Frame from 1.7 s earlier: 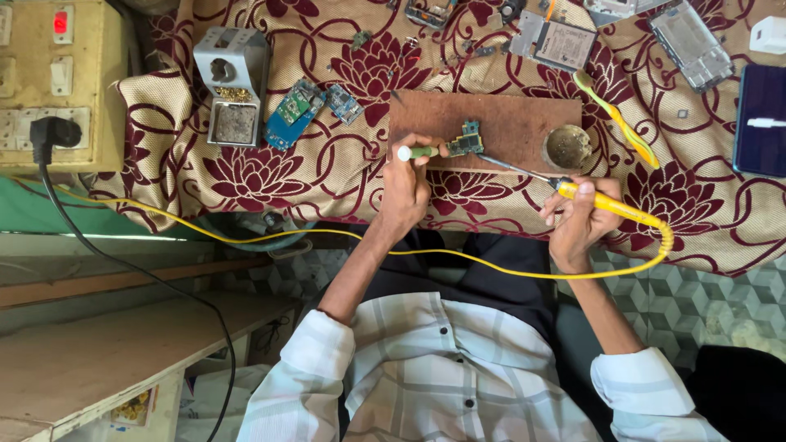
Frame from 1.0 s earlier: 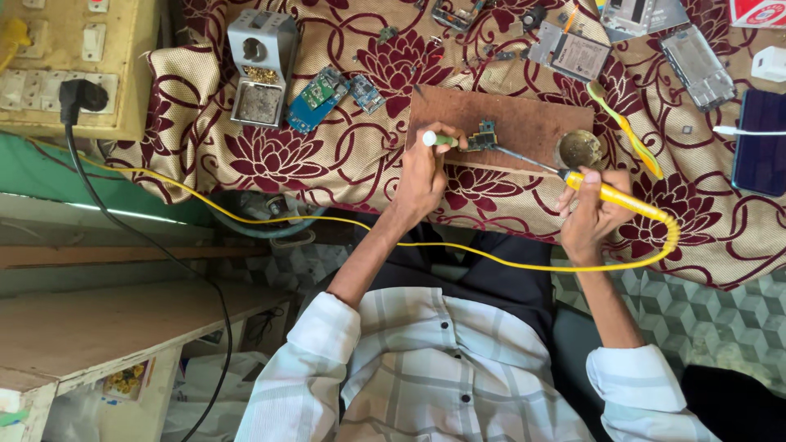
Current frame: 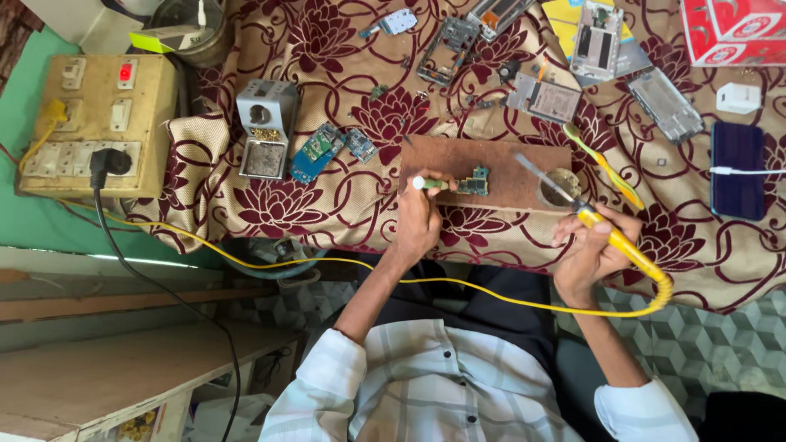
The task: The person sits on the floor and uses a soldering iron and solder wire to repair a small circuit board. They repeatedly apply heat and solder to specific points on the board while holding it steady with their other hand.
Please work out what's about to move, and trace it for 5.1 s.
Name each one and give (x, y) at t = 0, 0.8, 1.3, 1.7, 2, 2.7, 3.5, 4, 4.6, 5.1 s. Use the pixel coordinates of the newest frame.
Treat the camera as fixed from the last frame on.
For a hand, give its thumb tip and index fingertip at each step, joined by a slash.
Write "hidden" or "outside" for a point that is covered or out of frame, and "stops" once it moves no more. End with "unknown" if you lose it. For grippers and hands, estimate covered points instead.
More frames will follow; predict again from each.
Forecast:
yellow soldering iron: (592, 220) (556, 247) (550, 248) (549, 248) (595, 251) (650, 235) (543, 224) (550, 231) (559, 228) (559, 225)
left hand: (423, 193)/(434, 176) (425, 199)/(435, 180) (424, 205)/(438, 186) (424, 204)/(437, 182) (423, 204)/(437, 179) (427, 206)/(442, 185) stops
right hand: (602, 226)/(601, 213) (551, 254)/(561, 239) (545, 251)/(553, 237) (546, 251)/(551, 239) (601, 257)/(610, 243) (665, 222)/(658, 232) (546, 232)/(551, 215) (554, 236)/(560, 225) (576, 229)/(568, 219) (575, 224)/(568, 217)

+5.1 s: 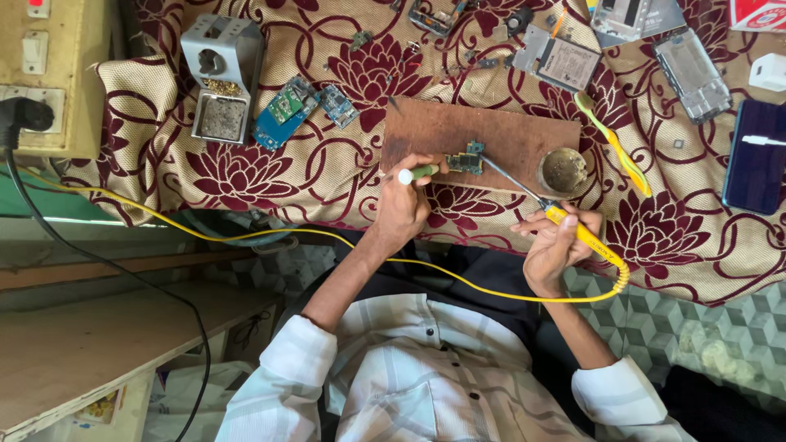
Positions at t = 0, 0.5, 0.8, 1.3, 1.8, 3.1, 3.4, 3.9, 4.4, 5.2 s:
yellow soldering iron: (556, 215) (547, 217) (539, 220) (542, 206) (545, 187) (557, 150) (560, 154) (556, 141) stops
green precision screwdriver: (424, 172) (423, 171) (422, 171) (421, 170) (425, 171) (406, 145) (413, 147) stops
left hand: (416, 181)/(426, 160) (415, 180)/(428, 152) (416, 178)/(429, 153) (414, 180)/(426, 146) (418, 183)/(431, 158) (384, 150)/(424, 123) (384, 293)/(421, 274) (399, 322)/(427, 302) (407, 344)/(422, 320) (418, 370)/(418, 342)
right hand: (574, 217)/(566, 205) (554, 218)/(559, 215) (551, 219)/(551, 223) (548, 200)/(553, 216) (545, 169)/(555, 199) (537, 133)/(562, 160) (533, 139)/(561, 163) (531, 132)/(557, 152) (535, 127)/(558, 151) (533, 126)/(556, 149)

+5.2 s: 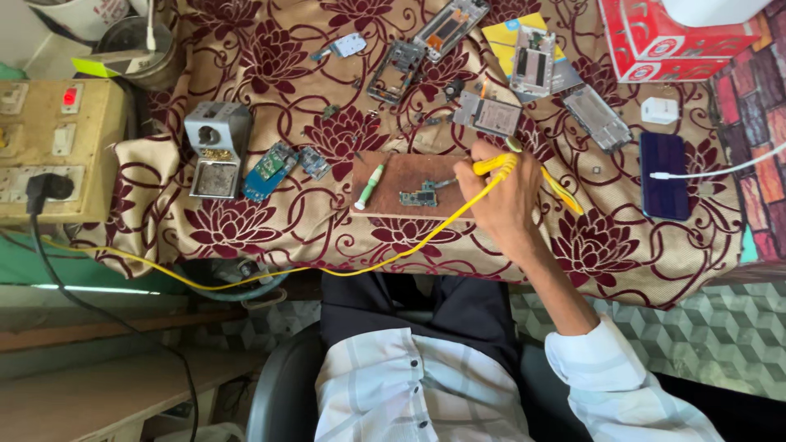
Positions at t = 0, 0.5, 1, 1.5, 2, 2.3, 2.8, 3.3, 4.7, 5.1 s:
yellow soldering iron: (480, 168) (475, 166) (497, 181) (598, 242) (575, 240) (577, 233) (535, 243) (514, 233) stops
green precision screwdriver: (372, 182) (372, 182) (372, 182) (372, 182) (373, 180) (366, 190) (366, 184) (387, 193) stops
left hand: (389, 358)/(384, 325) (382, 383)/(368, 347) (379, 382)/(359, 344) (383, 192)/(361, 181) (375, 192)/(360, 193) (372, 194)/(359, 192) (349, 184)/(357, 181) (377, 184)/(378, 186) (378, 190)/(376, 188) (374, 195)/(376, 195)
right hand: (461, 159)/(482, 175) (459, 159)/(482, 174) (488, 168)/(499, 190) (614, 249)/(611, 245) (588, 229)/(582, 243) (585, 220)/(583, 239) (538, 248)/(550, 235) (522, 235)/(521, 226) (523, 231)/(519, 231) (521, 226)/(518, 230)

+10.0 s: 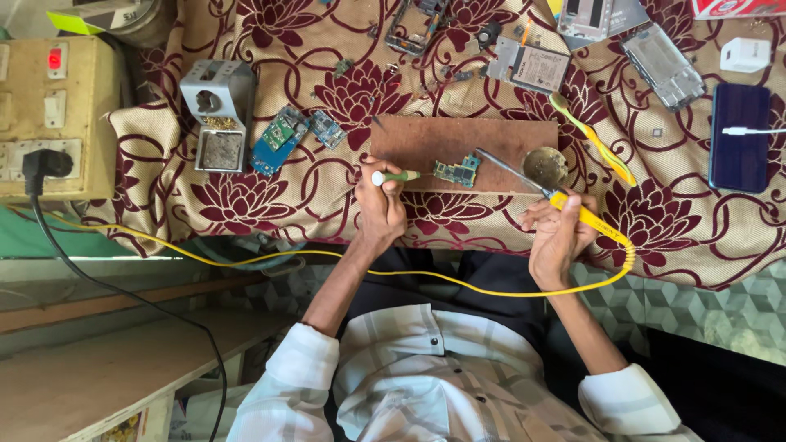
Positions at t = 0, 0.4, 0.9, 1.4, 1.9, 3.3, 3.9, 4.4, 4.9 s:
yellow soldering iron: (560, 201) (555, 199) (560, 205) (549, 202) (649, 223) (565, 239) (559, 255) (551, 262) (547, 260)
green precision screwdriver: (404, 176) (401, 169) (400, 172) (398, 168) (396, 161) (393, 146) (444, 166) (428, 133) (408, 156)
small green circuit board: (458, 172) (458, 172) (458, 172) (458, 172) (458, 172) (435, 158) (452, 146) (445, 141) (448, 149)
left hand: (390, 172)/(390, 169) (387, 170)/(387, 166) (390, 172)/(385, 166) (390, 171)/(385, 166) (387, 167)/(384, 160) (382, 154)/(389, 142) (435, 174)/(440, 161) (417, 152)/(422, 128) (397, 165)/(401, 146)
right hand: (577, 196)/(563, 194) (568, 196)/(560, 202) (576, 197)/(569, 202) (563, 195)/(558, 200) (668, 212)/(660, 222) (567, 250)/(578, 233) (555, 273)/(570, 250) (550, 276)/(564, 255) (538, 266)/(550, 249)

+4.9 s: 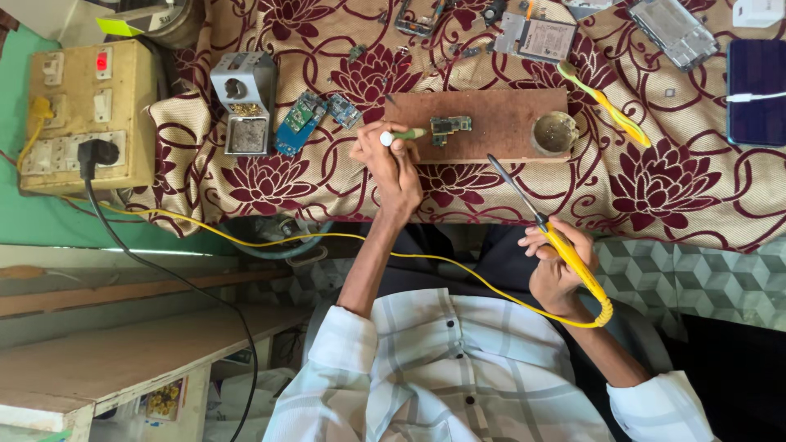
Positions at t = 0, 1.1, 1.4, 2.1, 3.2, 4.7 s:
yellow soldering iron: (553, 235) (542, 186) (543, 188) (547, 193) (554, 179) (553, 183)
green precision screwdriver: (410, 135) (395, 132) (401, 118) (407, 120) (410, 127) (413, 136)
left hand: (398, 141)/(404, 128) (372, 134)/(388, 126) (380, 121)/(392, 115) (381, 121)/(398, 111) (389, 128)/(398, 122) (396, 137)/(404, 130)
right hand: (544, 241)/(556, 223) (538, 190)/(547, 175) (543, 194)/(549, 180) (543, 203)/(551, 187) (555, 185)/(555, 173) (555, 174)/(561, 181)

